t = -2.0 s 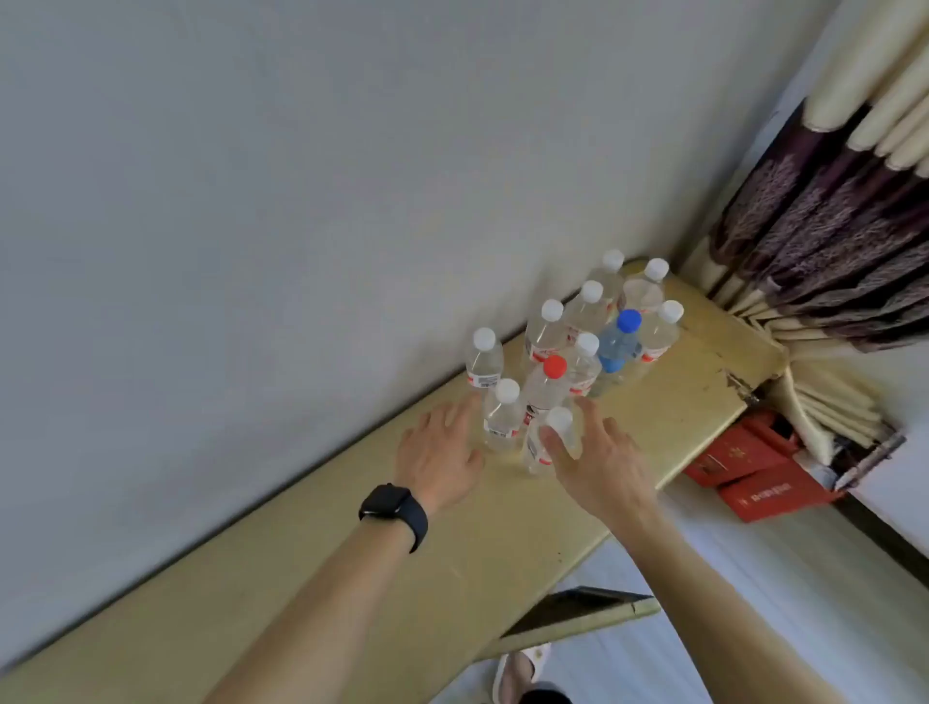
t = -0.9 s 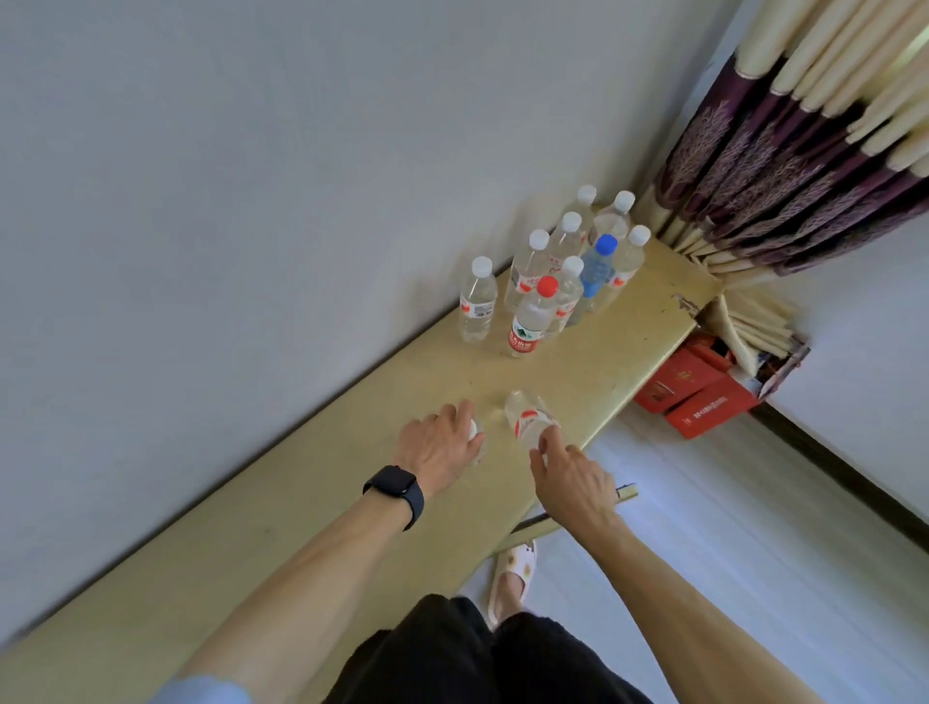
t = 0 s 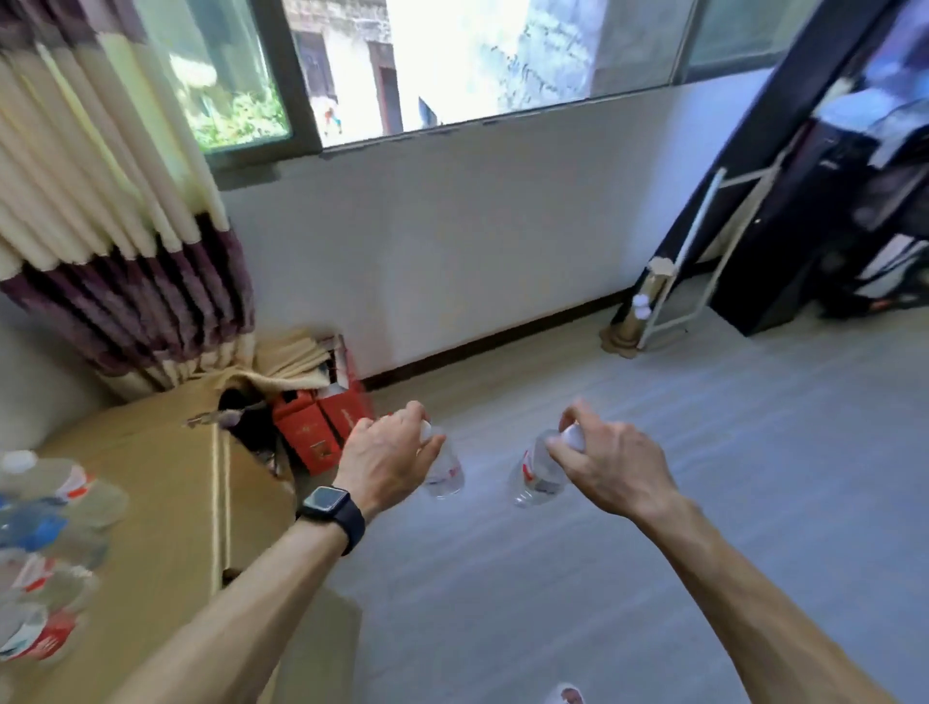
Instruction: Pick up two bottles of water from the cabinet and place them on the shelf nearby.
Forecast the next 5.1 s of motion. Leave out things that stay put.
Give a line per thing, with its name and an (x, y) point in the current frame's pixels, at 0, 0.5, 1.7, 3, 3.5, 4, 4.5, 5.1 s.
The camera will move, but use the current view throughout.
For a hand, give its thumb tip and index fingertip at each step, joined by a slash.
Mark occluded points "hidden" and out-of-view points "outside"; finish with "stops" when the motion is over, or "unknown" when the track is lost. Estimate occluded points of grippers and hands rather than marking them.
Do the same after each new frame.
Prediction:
white-capped water bottle: (440, 464) (717, 289) outside outside outside outside outside outside
white-capped water bottle: (541, 467) (846, 328) outside outside outside outside outside outside
left hand: (443, 430)/(423, 421) (743, 237)/(718, 234) outside outside outside outside outside outside
right hand: (555, 434)/(571, 429) (879, 268)/(899, 274) outside outside outside outside outside outside

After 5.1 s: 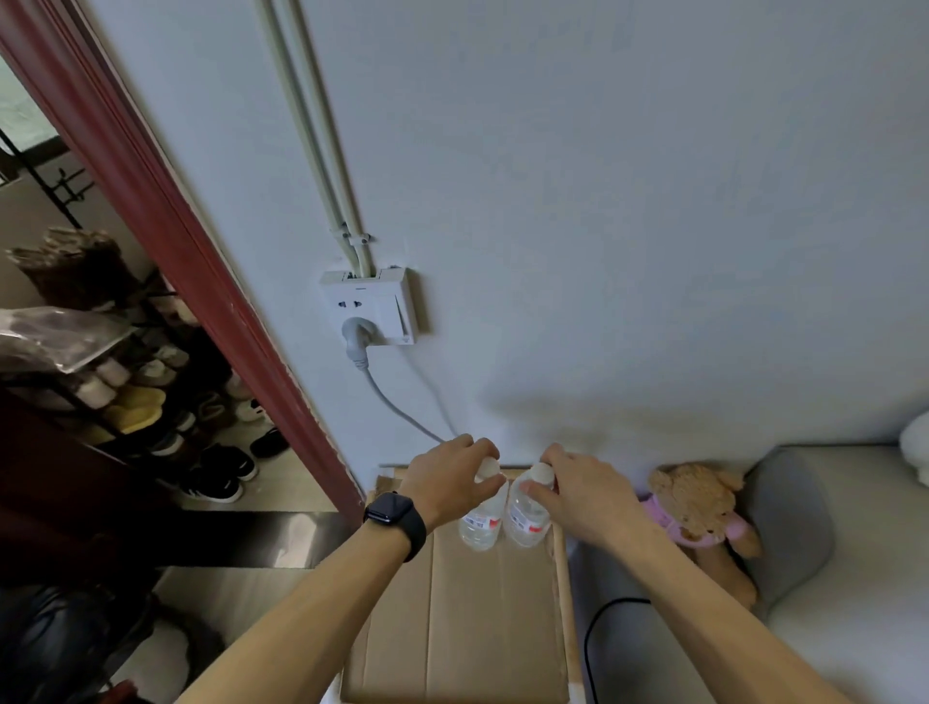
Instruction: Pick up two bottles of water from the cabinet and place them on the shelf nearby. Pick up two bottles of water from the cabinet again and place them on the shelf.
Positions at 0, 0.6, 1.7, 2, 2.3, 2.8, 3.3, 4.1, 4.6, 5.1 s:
white-capped water bottle: (483, 511) (490, 507) (503, 486) (501, 485) (502, 483) (499, 485) (497, 483) (482, 505) hidden hidden
white-capped water bottle: (530, 508) (539, 502) (544, 485) (540, 485) (542, 482) (540, 484) (538, 485) (526, 510) hidden hidden
left hand: (506, 468)/(496, 448) (509, 482)/(501, 461) (517, 476)/(505, 442) (514, 475)/(502, 442) (514, 475)/(503, 441) (513, 478)/(499, 442) (524, 478)/(498, 430) outside unknown
right hand: (525, 476)/(545, 466) (536, 476)/(548, 463) (530, 478)/(539, 452) (527, 477)/(537, 446) (527, 477)/(539, 445) (524, 476)/(534, 450) (520, 480)/(556, 433) (408, 703)/(392, 692) unknown

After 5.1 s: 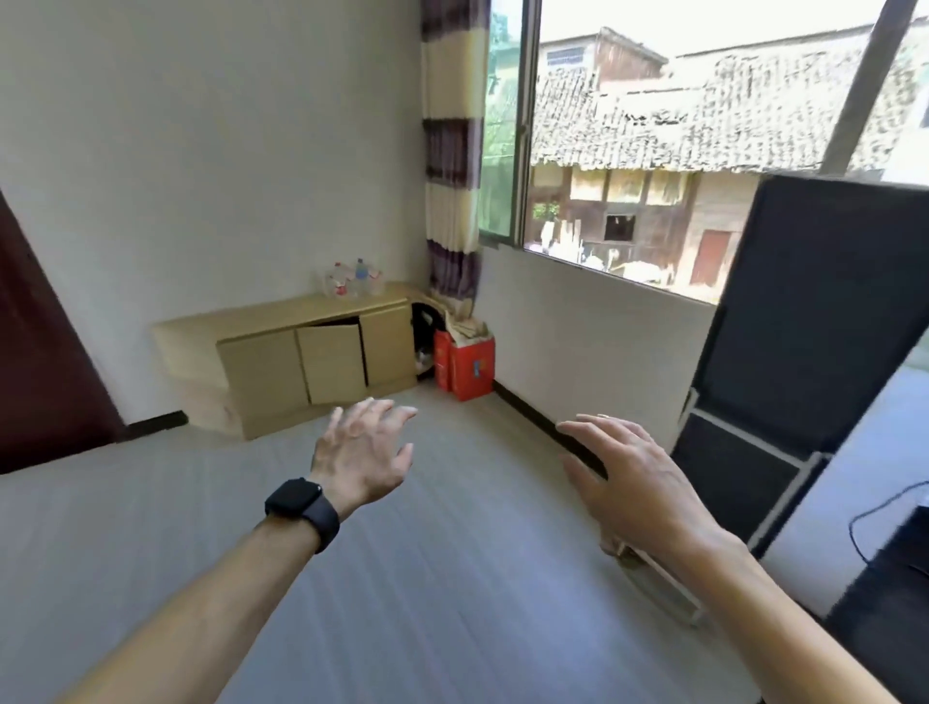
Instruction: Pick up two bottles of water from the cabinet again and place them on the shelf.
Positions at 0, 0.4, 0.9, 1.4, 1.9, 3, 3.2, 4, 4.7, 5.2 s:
left hand: (411, 441)/(412, 403) (380, 325)/(377, 301) (349, 264)/(343, 250) (339, 230)/(336, 219) (337, 225)/(333, 217) (342, 256)/(342, 255) (344, 253)/(345, 251) (346, 264)/(349, 263) (342, 272)/(340, 273) (345, 269)/(342, 270)
right hand: (565, 456)/(558, 422) (489, 310)/(483, 292) (432, 242)/(427, 233) (398, 220)/(396, 214) (383, 213)/(379, 209) (363, 252)/(363, 251) (365, 251)/(367, 248) (368, 264)/(372, 264) (360, 266)/(367, 267) (362, 270)/(367, 270)

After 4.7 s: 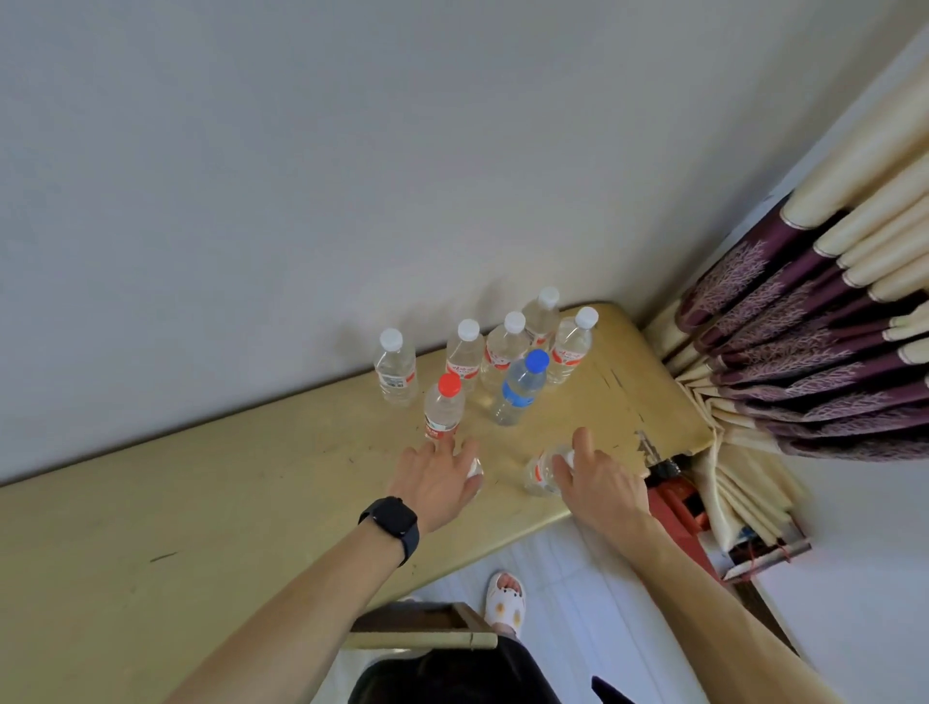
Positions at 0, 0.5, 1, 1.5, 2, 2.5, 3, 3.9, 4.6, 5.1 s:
white-capped water bottle: (470, 473) (474, 511) outside hidden hidden hidden hidden hidden hidden hidden
white-capped water bottle: (547, 472) (553, 545) outside hidden hidden hidden hidden hidden hidden hidden
left hand: (477, 477)/(462, 452) (496, 509)/(479, 481) outside unknown
right hand: (557, 452)/(579, 443) (583, 553)/(605, 555) outside unknown

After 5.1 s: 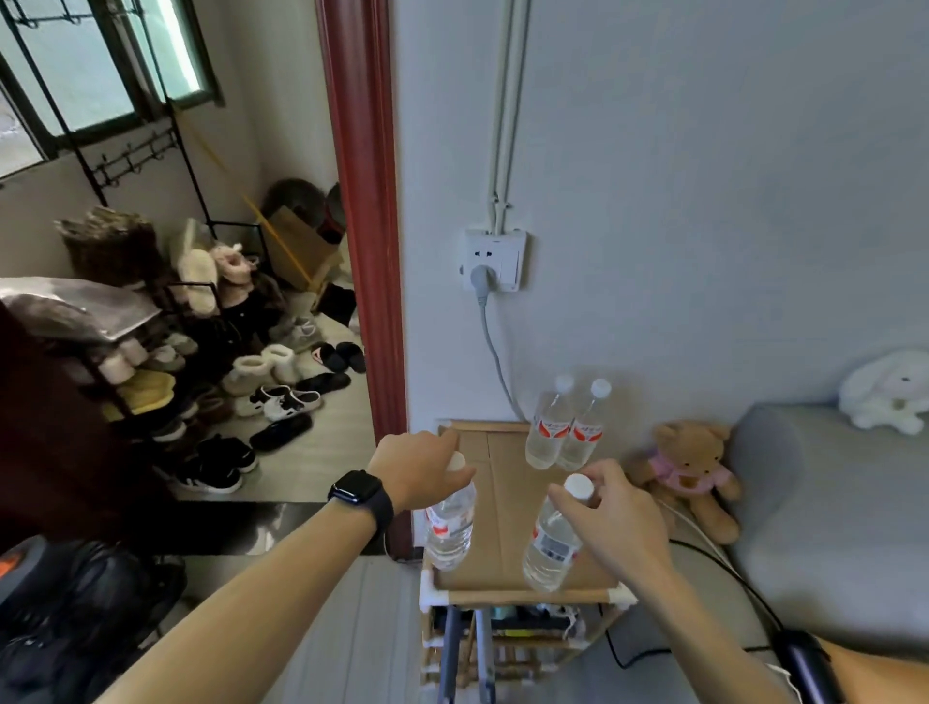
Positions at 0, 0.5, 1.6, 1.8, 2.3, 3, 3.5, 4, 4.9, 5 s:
white-capped water bottle: (450, 520) (480, 426) (478, 423) (479, 420) (484, 420) (492, 414) (492, 415) (493, 414) (484, 418) (484, 418)
white-capped water bottle: (556, 537) (519, 425) (516, 426) (514, 421) stops
left hand: (471, 461)/(444, 442) (483, 390)/(462, 391) (495, 397)/(496, 387) (495, 396)/(497, 385) (491, 401)/(487, 384) (500, 395)/(493, 377) (499, 397)/(490, 385) (499, 395)/(490, 383) (423, 492)/(417, 469) (403, 507)/(394, 482)
right hand: (553, 484)/(579, 478) (518, 401)/(527, 398) (517, 392)/(526, 387) (508, 385)/(537, 391) (523, 390)/(531, 384) (523, 390)/(531, 382) (523, 388)/(532, 382) (529, 390)/(530, 381) (517, 486)/(511, 475) (497, 495)/(488, 485)

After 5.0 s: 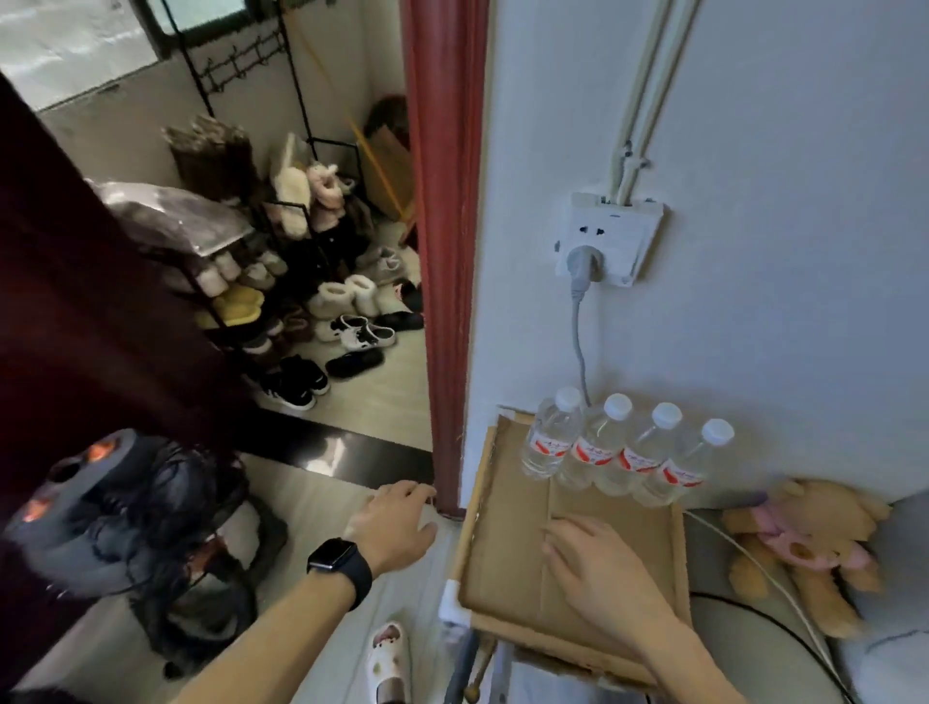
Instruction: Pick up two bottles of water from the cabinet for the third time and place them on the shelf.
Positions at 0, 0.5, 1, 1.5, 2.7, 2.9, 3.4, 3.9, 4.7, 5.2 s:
left hand: (436, 516)/(433, 480) outside unknown
right hand: (546, 543)/(538, 521) outside unknown

